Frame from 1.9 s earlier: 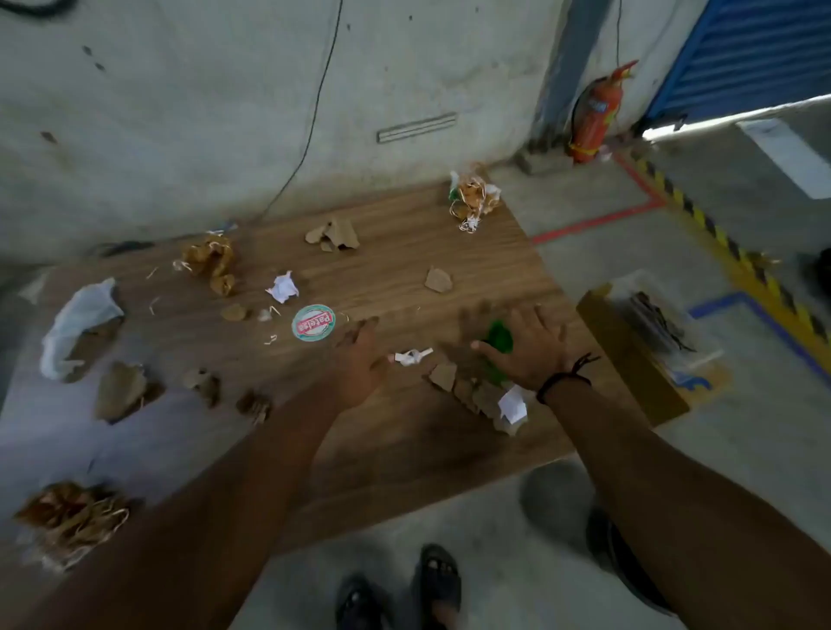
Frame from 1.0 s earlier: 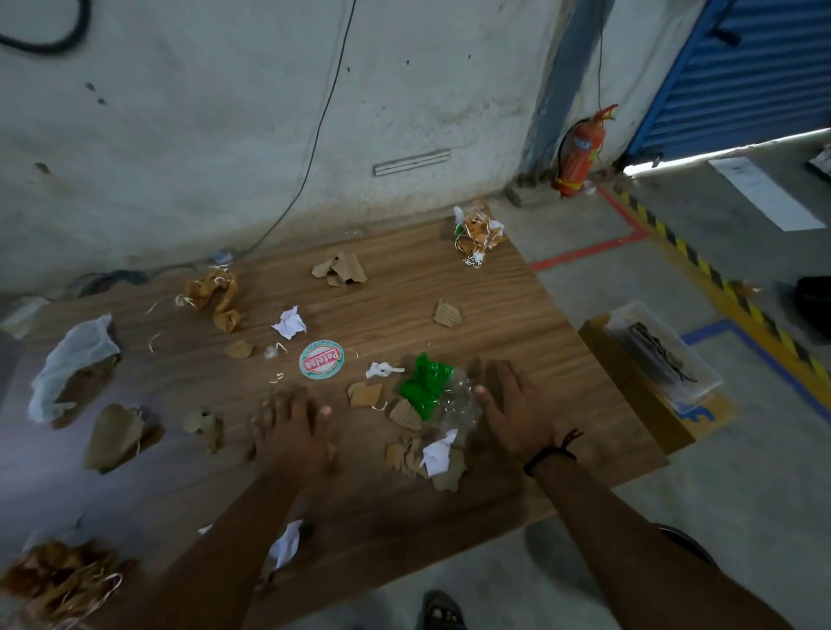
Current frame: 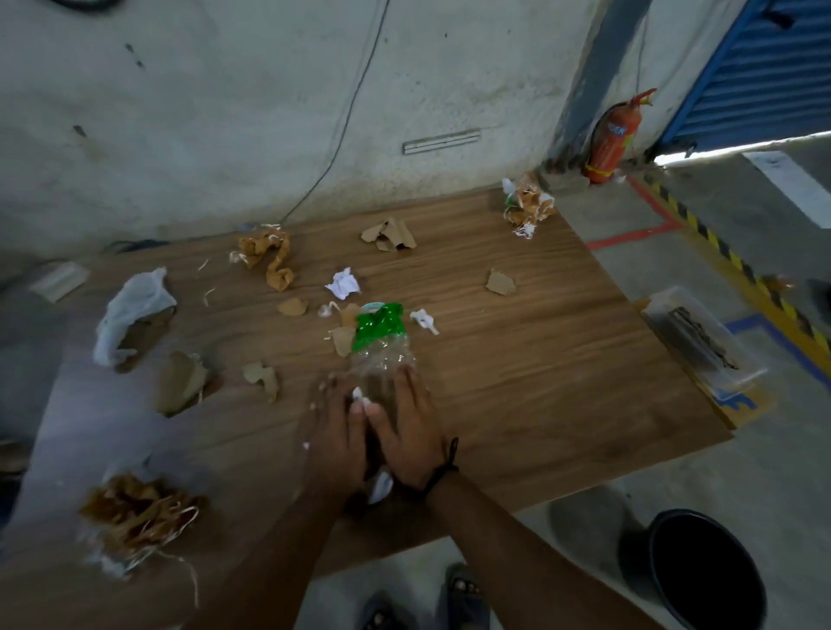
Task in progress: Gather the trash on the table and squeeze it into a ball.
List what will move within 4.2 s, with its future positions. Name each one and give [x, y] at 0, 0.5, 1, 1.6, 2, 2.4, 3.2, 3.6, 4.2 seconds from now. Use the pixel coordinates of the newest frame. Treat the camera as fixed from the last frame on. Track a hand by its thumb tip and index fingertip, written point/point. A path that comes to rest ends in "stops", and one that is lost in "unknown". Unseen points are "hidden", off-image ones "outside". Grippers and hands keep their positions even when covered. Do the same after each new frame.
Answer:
brown paper wad with strings: [136, 516] [167, 514] [236, 455] [281, 391] [325, 416] stops
white tissue: [132, 312] [132, 312] [132, 312] [132, 312] [132, 312] [121, 297] [158, 304] stops
twisted brown paper: [266, 255] [266, 255] [266, 255] [266, 255] [266, 255] [266, 255] [255, 245] [243, 280] [282, 270]
rounded cardboard piece: [182, 382] [182, 382] [182, 382] [182, 382] [217, 364] [253, 363] stops
folded cardboard piece: [388, 234] [388, 234] [388, 234] [388, 234] [388, 234] [388, 234] [388, 234] [388, 234] [353, 240]
cardboard and white paper scraps: [369, 422] [392, 409] [399, 392] stops
left hand: [353, 397]/[351, 383] [137, 472]/[113, 462] [135, 442]/[131, 415] [206, 419]/[210, 392] [178, 356]/[201, 357] [73, 335]/[104, 341] [91, 282]/[95, 286] [203, 266]/[221, 270] [239, 247]/[257, 247]
right hand: [373, 400]/[397, 364] [326, 468]/[314, 434] [236, 476]/[233, 419] [264, 397]/[260, 370] [250, 361]/[251, 334] [246, 296]/[258, 278] [244, 236]/[263, 214] [231, 284]/[239, 260] [356, 234]/[365, 231]

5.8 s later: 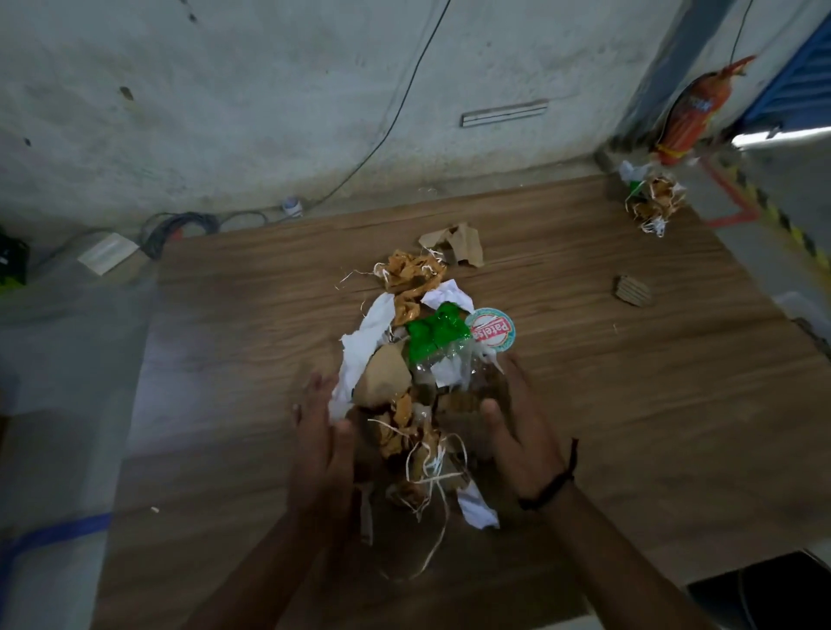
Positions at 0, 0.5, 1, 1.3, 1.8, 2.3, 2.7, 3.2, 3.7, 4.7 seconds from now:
green and clear plastic wrapper: [439, 343] [439, 340] [439, 340] [429, 339] [438, 338] [468, 341] [468, 341] [481, 369] [475, 384] hidden
brown paper wad with strings: [415, 448] [403, 435] [391, 423] [392, 423] [449, 412] [449, 412] [449, 412] [449, 412] [449, 412] [467, 338]
white tissue: [362, 351] [346, 344] [346, 344] [351, 332] [401, 308] [379, 339] [379, 339] [382, 311] [393, 294] [456, 291]
twisted brown paper: [410, 277] [410, 277] [410, 277] [410, 277] [410, 277] [423, 273] [461, 276] [421, 310] [421, 316] [419, 327]
rounded cardboard piece: [382, 377] [368, 363] [368, 363] [368, 354] [378, 365] [389, 376] stops
folded cardboard piece: [454, 243] [454, 243] [454, 243] [454, 243] [454, 243] [454, 243] [481, 248] hidden hidden hidden
small corrugated cardboard piece: [632, 291] [632, 291] [632, 291] [632, 291] [632, 291] [604, 274] [508, 303] hidden hidden [405, 297]
cardboard and white paper scraps: [467, 435] [460, 427] [454, 420] [451, 428] [519, 400] [519, 400] [519, 400] [519, 400] [519, 400] hidden

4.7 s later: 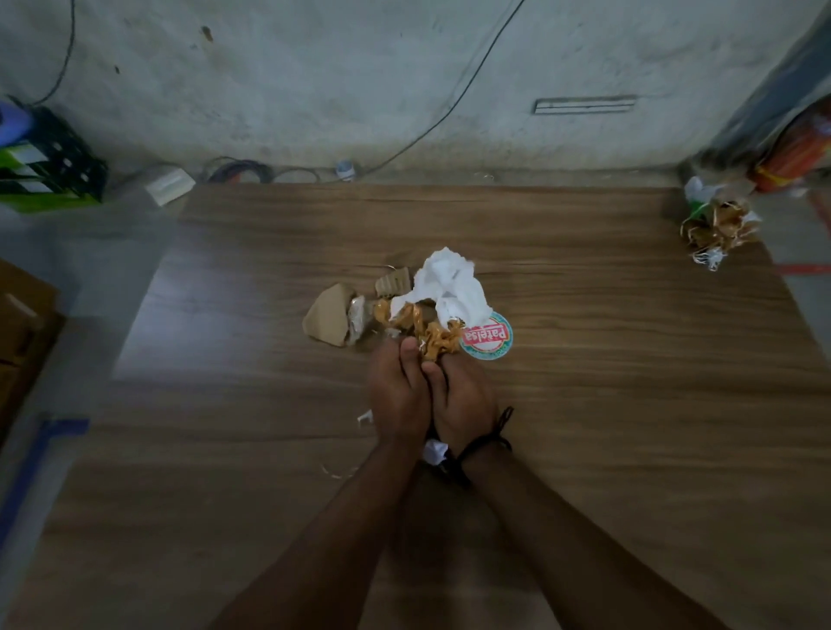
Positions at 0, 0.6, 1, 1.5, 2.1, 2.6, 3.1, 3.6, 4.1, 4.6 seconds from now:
green and clear plastic wrapper: hidden [456, 397] [425, 346] [413, 325] [433, 324] [434, 324] [435, 323] [437, 323] [435, 332] [431, 318]
brown paper wad with strings: [435, 338] [364, 342] [372, 348] [380, 355] [390, 364] [394, 364] [406, 386] [407, 384] hidden hidden
white tissue: [448, 286] [437, 252] [431, 236] [378, 279] [380, 302] [406, 306] hidden hidden hidden hidden
twisted brown paper: [403, 316] [415, 300] [423, 278] hidden hidden hidden hidden hidden hidden hidden
crumpled white paper: hidden hidden hidden hidden hidden hidden hidden hidden [477, 356] [470, 320]
left hand: [402, 337]/[416, 357] [350, 297]/[334, 259] [410, 304]/[429, 308] [379, 290]/[397, 299] [364, 262]/[353, 244] [429, 298]/[443, 290] [425, 293]/[426, 284] [452, 340]/[447, 294] [446, 345]/[453, 305] [437, 329]/[446, 313]
right hand: [431, 352]/[430, 374] [467, 394]/[478, 312] [420, 319]/[453, 280] [411, 292]/[411, 318] [420, 291]/[431, 335] [442, 287]/[443, 298] [443, 282]/[450, 275] [498, 268]/[460, 271] [390, 364]/[463, 346] [417, 324]/[464, 303]

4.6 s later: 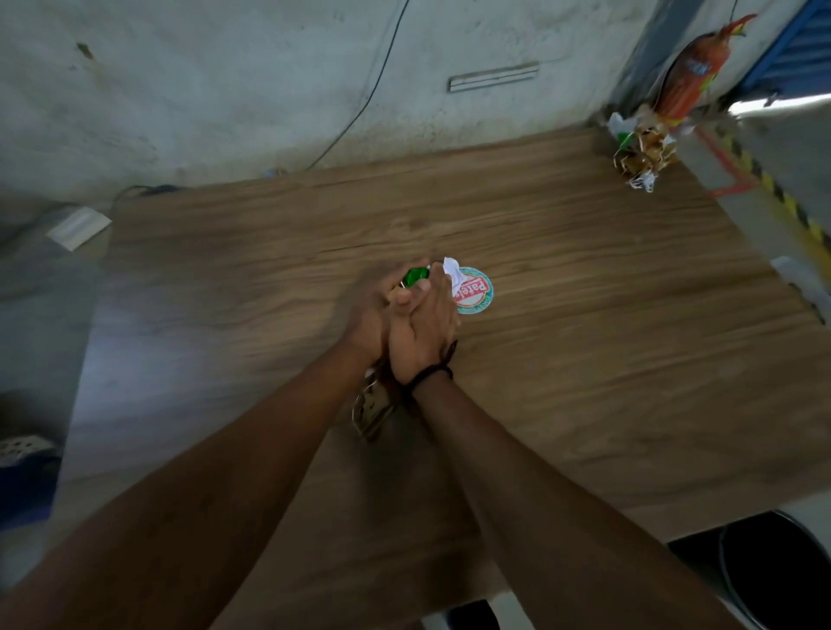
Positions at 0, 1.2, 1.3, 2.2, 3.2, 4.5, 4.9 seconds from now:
green and clear plastic wrapper: [415, 277] [419, 285] [419, 285] [409, 275] [429, 304] stops
brown paper wad with strings: hidden [413, 345] [416, 344] hidden [392, 328] stops
crumpled white paper: [452, 273] hidden hidden hidden [448, 288] [457, 291] [457, 291]
left hand: [421, 291]/[424, 275] [417, 282]/[410, 258] [436, 289]/[406, 247] [416, 284]/[409, 258] [367, 274]/[371, 252] [578, 273]/[541, 250] [579, 270]/[541, 252]
right hand: [406, 281]/[441, 260] [392, 335]/[420, 263] [399, 319]/[422, 275] [421, 262]/[409, 273] [456, 253]/[430, 254] [670, 163]/[648, 159] [672, 83]/[665, 84]

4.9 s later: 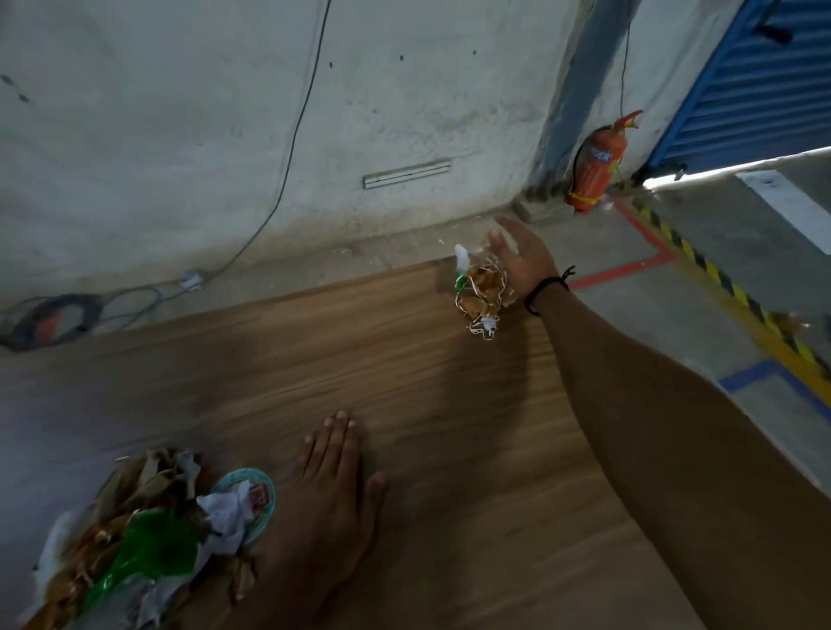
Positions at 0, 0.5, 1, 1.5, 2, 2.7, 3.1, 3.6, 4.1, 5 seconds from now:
green and clear plastic wrapper: [147, 559] [147, 559] [147, 559] [147, 559] [165, 552] outside outside outside stops
brown paper wad with strings: [78, 578] [78, 578] [78, 578] [78, 578] outside [57, 629] outside outside outside outside
white tissue: [55, 552] [55, 552] [55, 552] [55, 552] [55, 552] [55, 552] outside outside hidden hidden
twisted brown paper: [129, 527] [129, 527] [129, 527] [129, 527] [136, 527] [105, 540] [23, 598] outside outside outside
brown, white and green scrap bundle: [482, 290] [435, 352] [358, 526] [295, 513] [218, 610] [208, 590] outside [178, 573] [252, 486] [129, 588]
crumpled white paper: [226, 514] [226, 514] [226, 514] [226, 514] [226, 514] [226, 514] [177, 517] [85, 575] outside outside
left hand: [380, 467]/[357, 427] [380, 466]/[351, 412] [296, 465]/[280, 411] outside [130, 554]/[111, 498] outside [123, 502]/[182, 475] outside/[37, 447] outside outside
right hand: [487, 228]/[493, 221] [409, 329]/[409, 310] [297, 471]/[300, 427] [266, 482]/[275, 431] [169, 529]/[193, 480] [241, 462]/[245, 448] [69, 586]/[179, 494] [179, 510]/[187, 472] [183, 417]/[220, 391] outside/[162, 497]

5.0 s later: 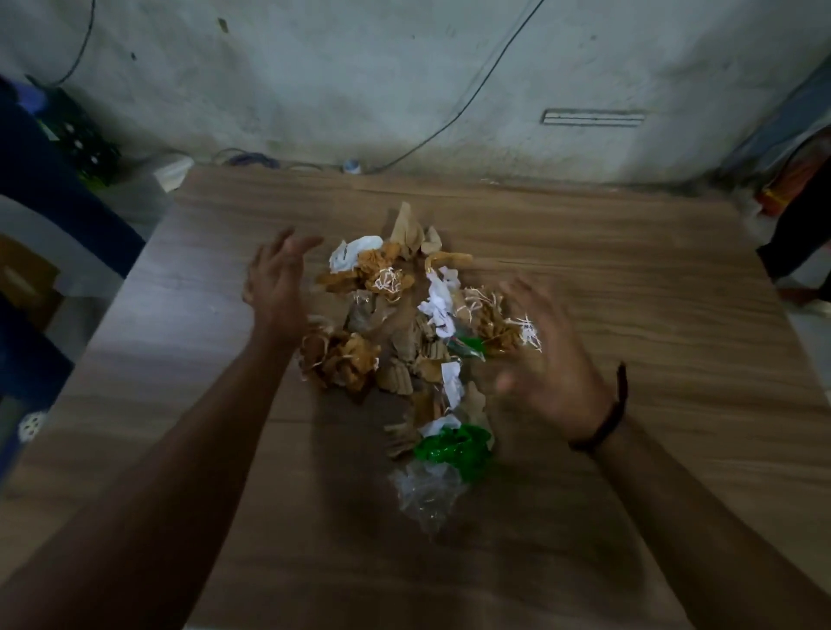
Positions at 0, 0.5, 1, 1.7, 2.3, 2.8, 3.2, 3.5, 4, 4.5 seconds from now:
green and clear plastic wrapper: [444, 465] [460, 377] [434, 334] [419, 339] [421, 338] [419, 333] [402, 335] [405, 341] [405, 347] [404, 330]
brown paper wad with strings: [338, 359] [338, 359] [338, 359] [398, 374] [406, 368] [394, 357] [386, 361] [389, 363] [378, 371] [382, 343]
white tissue: [353, 252] [388, 264] [356, 282] [385, 294] [395, 299] hidden hidden hidden hidden hidden
twisted brown paper: [379, 273] [394, 296] [375, 307] [378, 319] [380, 327] hidden hidden hidden hidden hidden
brown, white and green scrap bundle: [491, 322] [490, 311] [452, 297] [448, 301] hidden hidden hidden hidden hidden hidden
crumpled white paper: [438, 304] [438, 304] [408, 303] [400, 323] [398, 327] [402, 329] hidden hidden hidden hidden
left hand: [286, 240]/[316, 232] [373, 264]/[394, 274] [396, 335]/[380, 293] [367, 289]/[389, 295] [422, 253]/[427, 264] [399, 306]/[398, 330] [387, 291]/[391, 291] [393, 324]/[402, 317] [391, 421]/[365, 310] [378, 320]/[386, 298]
right hand: [490, 370]/[495, 281] [418, 423]/[494, 308] [412, 352]/[444, 278] [382, 385]/[418, 317] [386, 370]/[413, 322] [385, 375]/[411, 314] [369, 393]/[398, 291] [371, 381]/[393, 321] [373, 387]/[390, 323] [372, 354]/[395, 313]

